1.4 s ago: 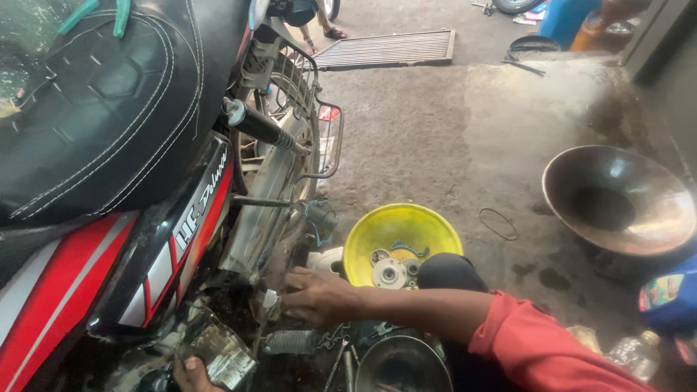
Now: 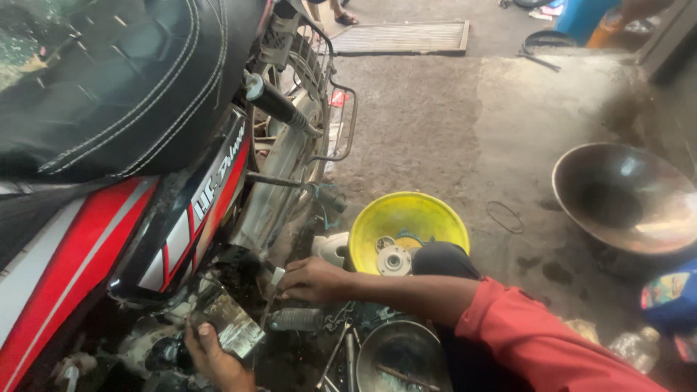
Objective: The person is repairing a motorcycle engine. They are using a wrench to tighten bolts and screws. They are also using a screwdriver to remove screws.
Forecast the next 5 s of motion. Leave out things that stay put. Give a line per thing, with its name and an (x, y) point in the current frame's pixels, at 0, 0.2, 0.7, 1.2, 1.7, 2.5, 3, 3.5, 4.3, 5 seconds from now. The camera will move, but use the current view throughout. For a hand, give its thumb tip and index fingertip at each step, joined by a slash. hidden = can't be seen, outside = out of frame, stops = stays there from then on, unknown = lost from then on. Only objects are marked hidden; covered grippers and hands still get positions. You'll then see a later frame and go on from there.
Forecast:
left hand: (204, 321)/(196, 315) (203, 320)/(193, 312) (200, 316)/(175, 304) (199, 321)/(195, 313) (224, 332)/(202, 321) (200, 323)/(192, 317) (201, 316)/(200, 304) (204, 325)/(207, 309) (198, 327)/(193, 317) (199, 310)/(181, 299)
right hand: (286, 297)/(282, 290) (282, 296)/(279, 285) (281, 292)/(276, 283) (285, 294)/(278, 288) (283, 295)/(278, 288) (278, 302)/(272, 294) (279, 302)/(269, 294) (277, 303)/(268, 298) (274, 300)/(272, 288) (266, 305)/(263, 295)

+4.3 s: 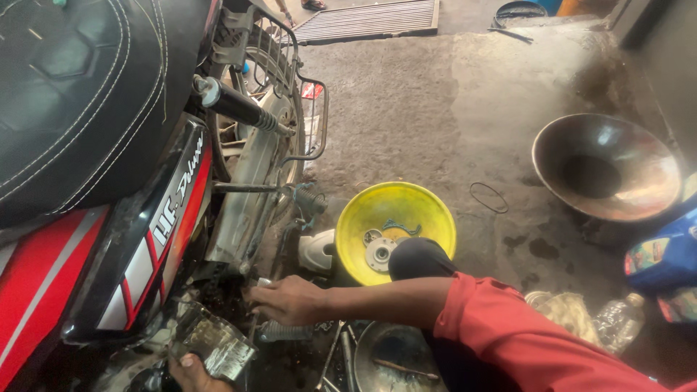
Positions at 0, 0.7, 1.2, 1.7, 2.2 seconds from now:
metal socket wrench: (257, 305) (258, 308) (249, 306) (222, 326) (231, 317)
left hand: (181, 350)/(178, 337) (181, 333)/(162, 321) (198, 352)/(177, 344) (193, 352)/(175, 340) (194, 352)/(174, 339)
right hand: (259, 313)/(255, 300) (251, 319)/(247, 309) (250, 317)/(243, 309) (219, 325)/(214, 318) (230, 313)/(220, 308)

